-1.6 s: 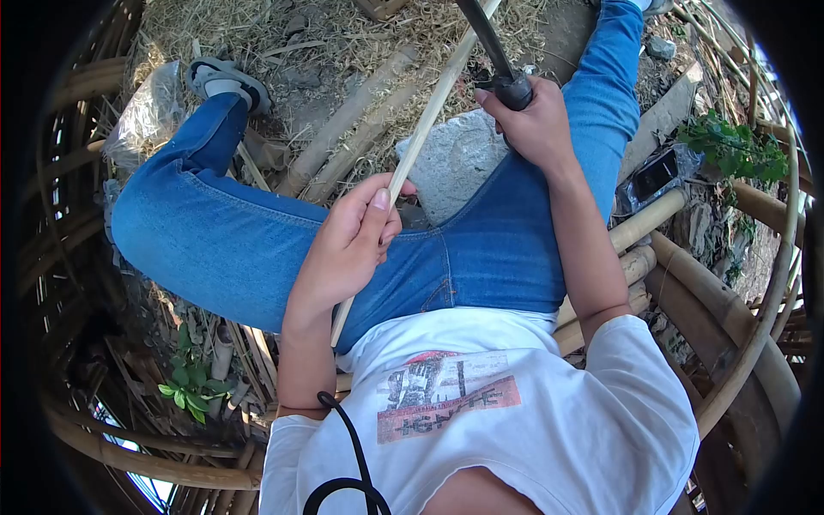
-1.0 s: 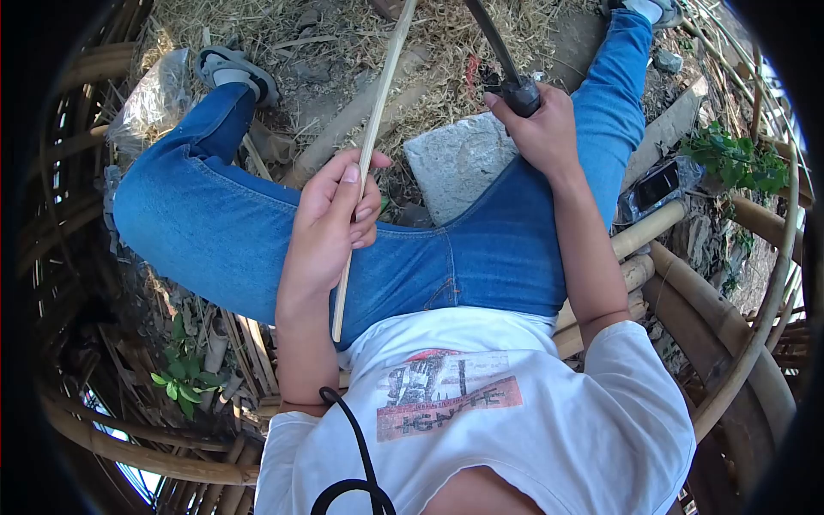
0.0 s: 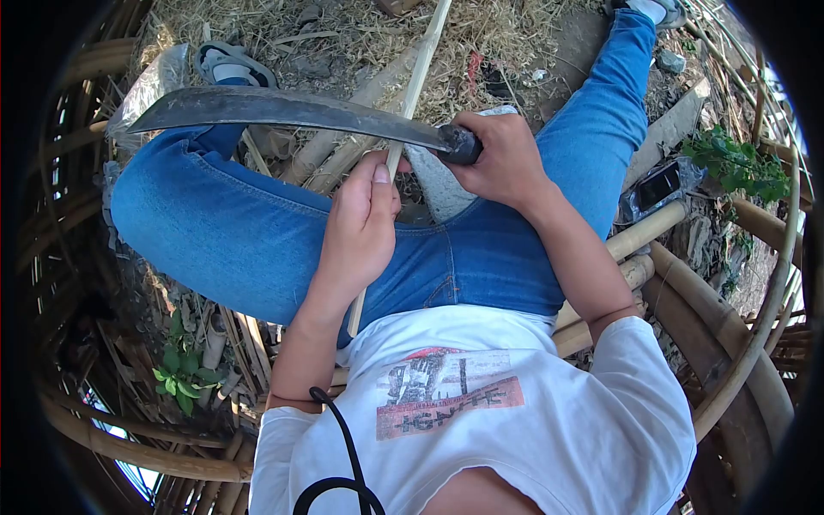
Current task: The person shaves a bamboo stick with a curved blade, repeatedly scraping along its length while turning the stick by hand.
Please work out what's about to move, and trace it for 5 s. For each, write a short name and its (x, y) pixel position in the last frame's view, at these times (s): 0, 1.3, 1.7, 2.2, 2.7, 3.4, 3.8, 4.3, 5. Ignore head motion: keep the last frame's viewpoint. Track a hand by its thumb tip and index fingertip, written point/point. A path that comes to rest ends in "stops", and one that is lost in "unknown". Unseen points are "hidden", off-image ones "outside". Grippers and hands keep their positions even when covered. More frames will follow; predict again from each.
curved machete with black handle: (337, 116) (391, 35) (398, 36) (487, 21) (413, 30) (347, 111) (345, 115) (416, 33) (368, 74)
left hand: (384, 168)/(404, 173) (385, 174)/(404, 180) (388, 174)/(407, 179) (387, 179)/(408, 191) (382, 166)/(401, 169) (399, 168)/(405, 173) (397, 171)/(407, 177) (396, 173)/(411, 180) (387, 169)/(395, 190)
right hand: (443, 153)/(449, 136) (507, 103)/(509, 94) (515, 100)/(516, 90) (530, 78)/(537, 73) (485, 94)/(504, 98) (463, 143)/(465, 132) (472, 135)/(477, 120) (519, 99)/(528, 91) (489, 113)/(496, 100)

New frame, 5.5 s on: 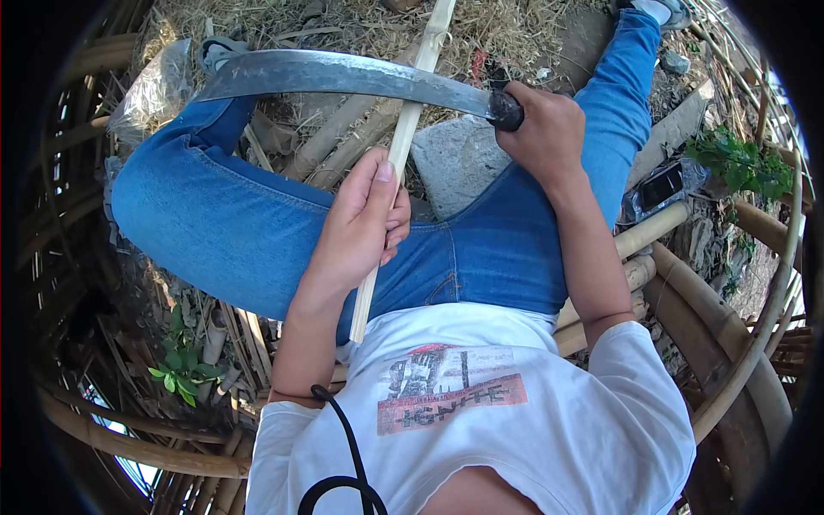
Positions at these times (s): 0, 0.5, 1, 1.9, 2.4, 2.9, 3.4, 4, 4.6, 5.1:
pale bamboo stick: (400, 144) (407, 147) (395, 144) (410, 146) (422, 149) (428, 150) (414, 154) (434, 146) (420, 147) (443, 147)
curved machete with black handle: (376, 77) (415, 23) (367, 86) (406, 35) (413, 40) (422, 27) (493, 19) (435, 27) (568, 28) (521, 31)
left hand: (393, 160)/(403, 188) (396, 160)/(409, 191) (391, 156)/(396, 191) (403, 162)/(403, 200) (412, 170)/(408, 205) (415, 174)/(412, 212) (407, 167)/(414, 200) (423, 175)/(417, 207) (410, 176)/(410, 205) (426, 184)/(418, 213)
right hand: (505, 113)/(505, 96) (525, 90)/(530, 80) (496, 121)/(500, 107) (517, 100)/(522, 92) (528, 103)/(528, 85) (535, 94)/(541, 76) (538, 85)/(546, 77) (525, 102)/(525, 87) (550, 76)/(563, 85) (501, 88)/(513, 92)

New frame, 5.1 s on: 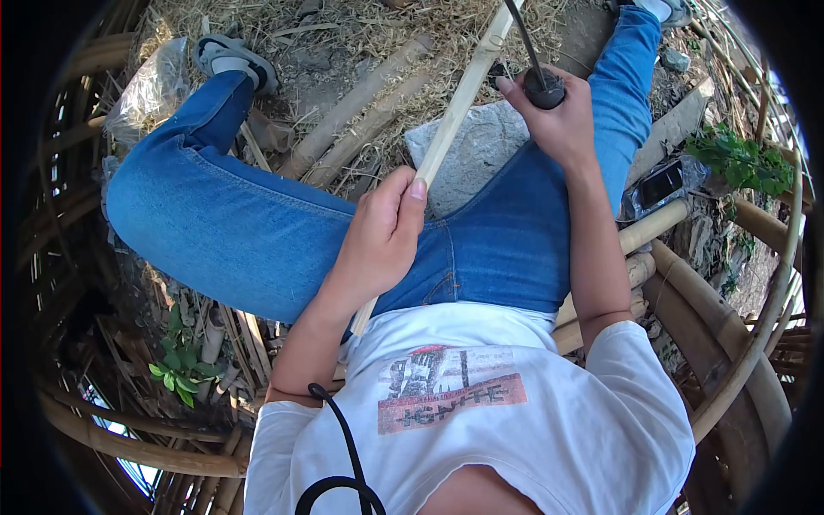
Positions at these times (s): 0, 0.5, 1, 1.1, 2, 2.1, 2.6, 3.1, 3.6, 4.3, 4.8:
pale bamboo stick: (440, 144) (456, 149) (457, 151) (458, 151) (419, 146) (407, 147) (406, 142) (431, 142) (425, 146) (399, 143) (404, 141)
curved machete with black handle: (520, 26) (589, 36) (592, 34) (600, 34) (622, 33) (605, 32) (528, 21) (448, 22) (446, 24) (512, 15) (431, 16)
left hand: (423, 181)/(415, 211) (432, 189)/(424, 214) (434, 187)/(425, 214) (436, 189)/(426, 215) (409, 172)/(408, 202) (401, 168)/(405, 197) (397, 166)/(401, 201) (415, 179)/(411, 212) (410, 177)/(409, 211) (395, 163)/(401, 194) (399, 164)/(398, 196)
right hand: (499, 84)/(512, 88) (519, 69)/(522, 68) (528, 71)/(529, 69) (532, 75)/(534, 72) (564, 61)/(558, 62) (552, 61)/(553, 67) (496, 82)/(521, 97) (482, 87)/(504, 96) (495, 93)/(499, 86) (513, 72)/(532, 83) (484, 93)/(504, 98)

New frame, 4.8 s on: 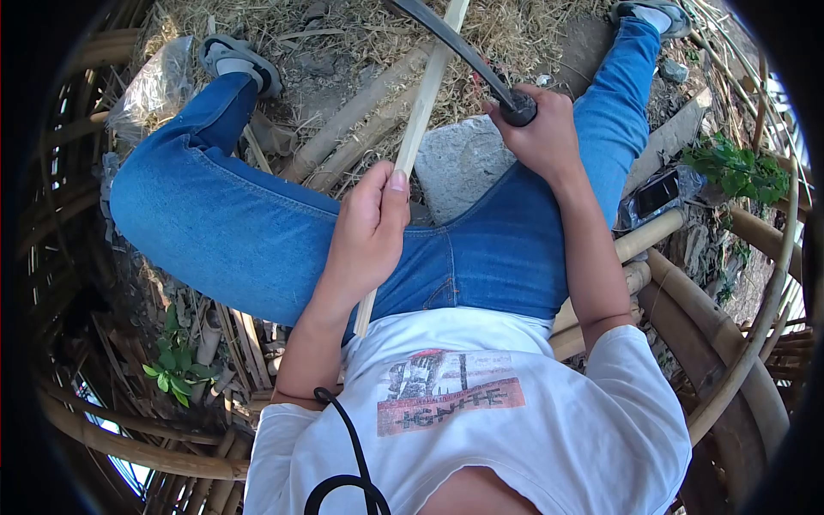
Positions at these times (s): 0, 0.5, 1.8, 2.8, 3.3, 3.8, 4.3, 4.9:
pale bamboo stick: (409, 148) (421, 148) (436, 159) (415, 142) (428, 148) (448, 152) (450, 158) (454, 170)
curved machete with black handle: (438, 26) (413, 32) (531, 28) (426, 20) (462, 22) (462, 25) (499, 31) (540, 29)
left hand: (404, 171)/(402, 203) (412, 175)/(406, 206) (416, 188)/(415, 221) (409, 179)/(400, 200) (430, 193)/(407, 199) (438, 207)/(417, 210) (433, 221)/(423, 222) (429, 249)/(418, 256)
right hand: (487, 104)/(506, 108) (501, 102)/(511, 100) (531, 84)/(548, 96) (507, 106)/(522, 101) (513, 92)/(540, 105) (525, 96)/(537, 98) (543, 86)/(557, 93) (553, 80)/(564, 80)

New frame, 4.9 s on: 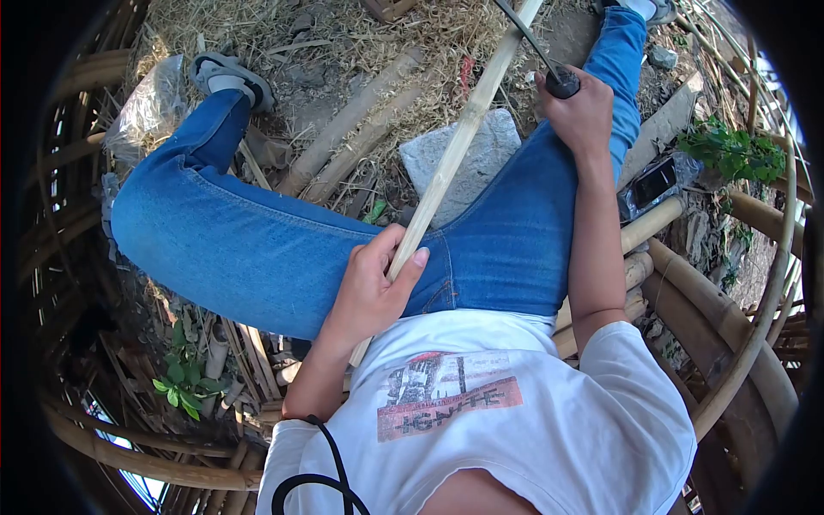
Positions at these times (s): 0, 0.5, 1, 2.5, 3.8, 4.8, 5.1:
pale bamboo stick: (444, 174) (435, 172) (435, 176) (424, 178) (428, 178) (439, 200) (438, 194)
curved machete with black handle: (521, 26) (386, 62) (389, 58) (380, 58) (376, 71) (533, 26) (523, 29)
left hand: (424, 253)/(414, 261) (425, 237)/(419, 244) (420, 245)/(415, 248) (415, 243)/(407, 255) (412, 237)/(408, 256) (412, 263)/(411, 280) (410, 266)/(409, 284)
right hand: (539, 76)/(550, 75) (496, 111)/(503, 108) (513, 113)/(509, 103) (505, 111)/(502, 102) (496, 118)/(494, 109) (547, 72)/(553, 70) (543, 75)/(550, 76)

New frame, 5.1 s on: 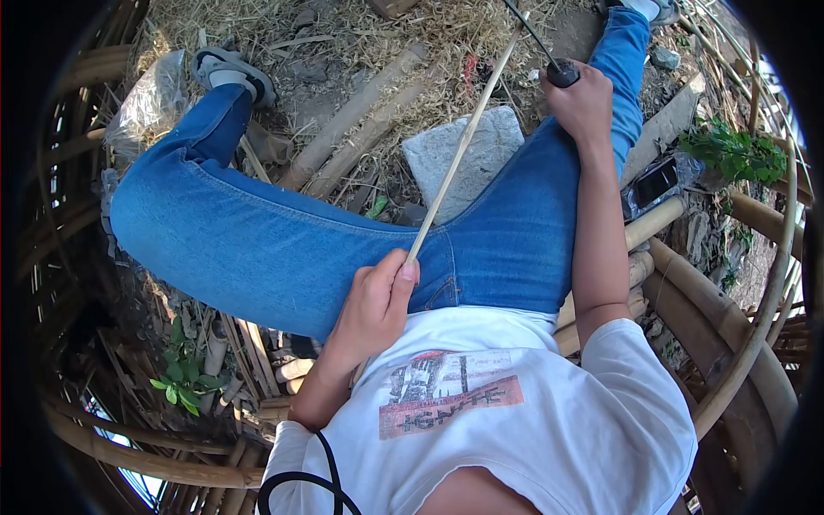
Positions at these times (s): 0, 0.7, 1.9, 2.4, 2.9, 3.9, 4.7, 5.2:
pale bamboo stick: (443, 189) (452, 181) (425, 158) (423, 162) (433, 159) (415, 150) (427, 159) (426, 149)
curved machete with black handle: (528, 27) (507, 30) (340, 131) (354, 140) (398, 36) (429, 27) (348, 144) (356, 117)
left hand: (413, 262)/(412, 280) (427, 265)/(420, 265) (413, 185)/(420, 213) (413, 184)/(418, 214) (422, 189)/(425, 221) (404, 181)/(425, 164) (427, 189)/(438, 183) (425, 186)/(432, 171)
right hand: (548, 73)/(555, 74) (536, 82)/(546, 84) (472, 140)/(480, 135) (479, 142)/(480, 130) (505, 102)/(509, 93) (492, 99)/(509, 100) (472, 143)/(477, 136) (480, 133)/(485, 127)

